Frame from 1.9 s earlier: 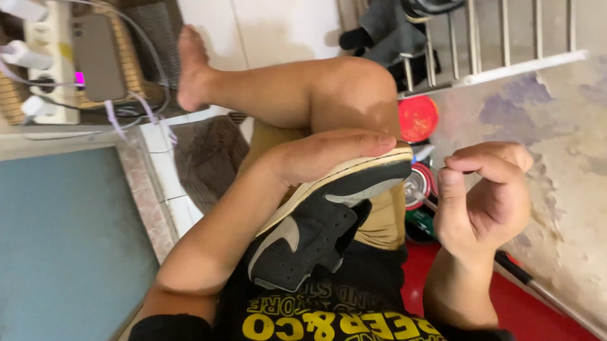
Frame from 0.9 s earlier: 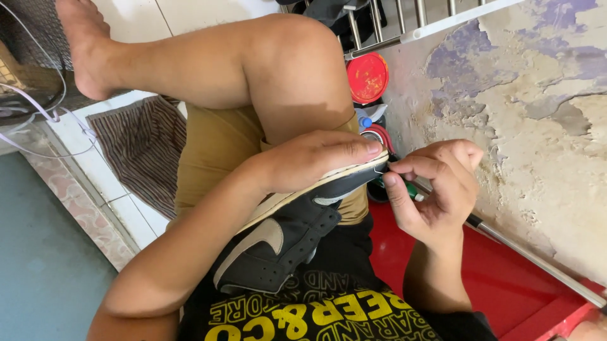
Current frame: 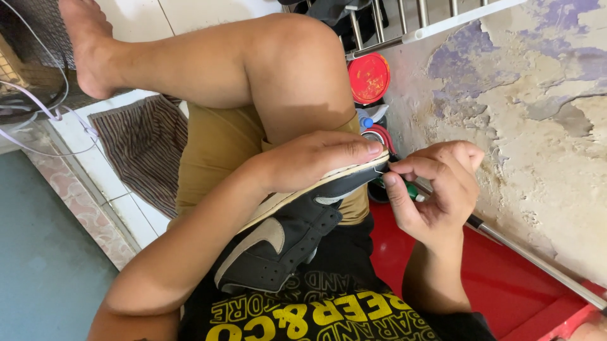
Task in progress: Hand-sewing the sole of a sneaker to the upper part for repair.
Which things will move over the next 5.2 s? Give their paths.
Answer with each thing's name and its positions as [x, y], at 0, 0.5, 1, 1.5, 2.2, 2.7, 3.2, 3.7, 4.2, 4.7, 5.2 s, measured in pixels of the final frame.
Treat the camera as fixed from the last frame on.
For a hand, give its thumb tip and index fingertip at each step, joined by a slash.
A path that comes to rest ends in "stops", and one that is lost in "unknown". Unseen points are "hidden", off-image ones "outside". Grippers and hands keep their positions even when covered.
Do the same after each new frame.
black and grey sneaker: [294, 225] [294, 226] [294, 225] [296, 224] [290, 225] [366, 206] [376, 185] [383, 172] [385, 170] [366, 188] [377, 193]
white-handled sewing awl: [387, 172] [387, 173] [385, 171] [385, 167] hidden hidden [582, 233] [578, 234] [574, 235] [556, 250] outside
left hand: [372, 151]/[389, 154] [373, 149]/[390, 153] [372, 148]/[388, 156] [375, 143]/[391, 159] [361, 146]/[374, 156] [421, 140]/[430, 171] [426, 116]/[431, 156] [431, 115]/[434, 156] [437, 122]/[436, 157] [451, 112]/[448, 147] [439, 119]/[442, 153]
right hand: [390, 169]/[396, 169] [389, 169]/[396, 171] [388, 168]/[394, 168] [388, 163]/[395, 165] [449, 159]/[443, 138] outside outside outside [598, 227]/outside [578, 238]/outside outside

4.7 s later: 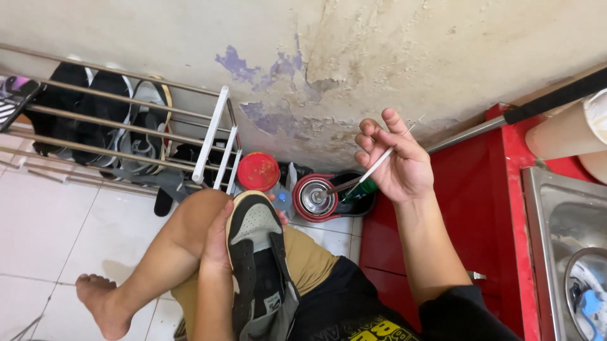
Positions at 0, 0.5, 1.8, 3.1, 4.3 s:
black and grey sneaker: [258, 270] [253, 272] [254, 268] [259, 293] [250, 285]
white-handled sewing awl: [382, 158] [399, 100] hidden hidden hidden
metal-handled mop: [441, 145] [441, 145] [441, 145] [441, 145] [403, 168]
red and black spin mop bucket: [330, 197] [330, 197] [330, 197] [330, 197] [338, 213]
left hand: [238, 183]/[275, 184] [221, 207]/[265, 200] [233, 200]/[268, 196] [229, 244]/[263, 226] [194, 244]/[127, 226]
right hand: [382, 136]/[382, 111] [373, 93]/[360, 71] [331, 131]/[323, 115] [342, 181]/[335, 181] [407, 146]/[409, 160]

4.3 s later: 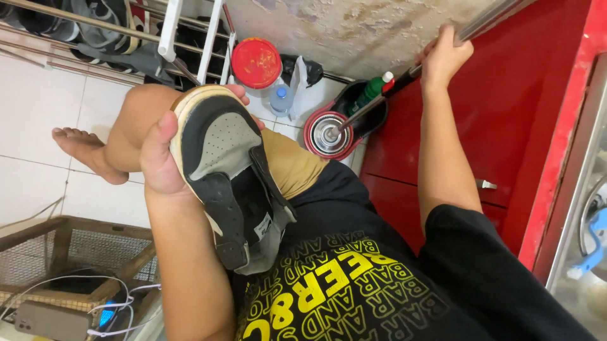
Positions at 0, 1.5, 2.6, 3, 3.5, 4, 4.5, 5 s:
black and grey sneaker: [230, 180] [170, 172] [189, 206] [187, 192] [173, 116] [198, 165] [153, 94] [176, 186]
white-handled sewing awl: hidden hidden [167, 134] [184, 123] [171, 65] [197, 105] [152, 58] [170, 146]
metal-handled mop: [432, 59] [441, 101] stops
clear water bottle with blue cap: [280, 99] [280, 99] [273, 106] [309, 102] [354, 86] [359, 85] [357, 80] [357, 80]
tub with red lid: [256, 63] [256, 63] [256, 63] [256, 63] [256, 63] [256, 63] [256, 63] [267, 74]
left hand: [148, 124]/[80, 103] [74, 127]/[160, 86] [115, 192]/[131, 175] [115, 171]/[143, 158] [110, 87]/[179, 75] [136, 137]/[182, 121] [95, 80]/[155, 66] [122, 192]/[156, 174]
right hand: [443, 29]/[442, 49] [287, 106]/[289, 105] [283, 107]/[287, 97] [320, 95]/[328, 89] [364, 80]/[376, 80] [372, 82]/[389, 77] [288, 87]/[294, 88] [279, 95]/[298, 98]

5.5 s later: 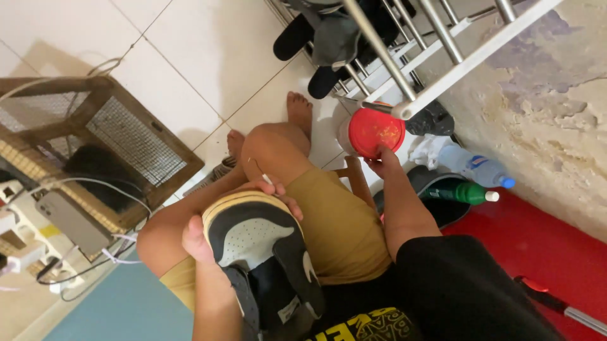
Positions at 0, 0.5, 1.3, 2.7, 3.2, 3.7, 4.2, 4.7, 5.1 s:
black and grey sneaker: [263, 265] [205, 265] [88, 263] [173, 309] [93, 237] [149, 245] [122, 287] [108, 166] [63, 104]
white-handled sewing awl: [267, 179] [168, 179] [54, 210] [149, 226] [130, 142] [230, 121] [214, 132] [215, 21] outside
tub with red lid: [374, 132] [321, 138] [222, 77] [216, 93] stops
orange woven plastic stool: [355, 178] [355, 178] hidden [341, 176] [351, 224] [357, 217] [381, 206] [423, 171] [395, 258]
left hand: [197, 222]/[223, 214] [141, 218]/[165, 191] [21, 277]/[39, 224] [110, 270]/[179, 234] outside/[121, 148] [60, 70]/[221, 129] outside/[207, 153] outside/[200, 24] outside
right hand: [375, 151]/[382, 153] [345, 148]/[349, 140] [258, 89]/[260, 80] [332, 201]/[334, 176] [321, 190]/[336, 203] [309, 175]/[314, 171] [311, 214]/[370, 207] [375, 183]/[409, 166] [308, 215]/[308, 213]

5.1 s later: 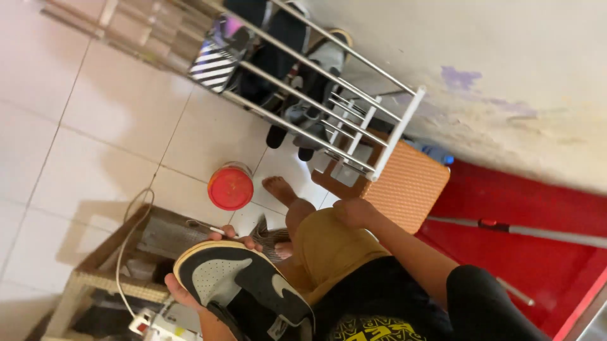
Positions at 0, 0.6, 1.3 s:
black and grey sneaker: [242, 292] [233, 313] outside
white-handled sewing awl: [217, 230] [224, 235] outside
left hand: [169, 275]/[218, 238] [160, 275]/[221, 245] outside
right hand: [336, 216]/[337, 213] [329, 240]/[339, 214] [298, 268]/[292, 261]

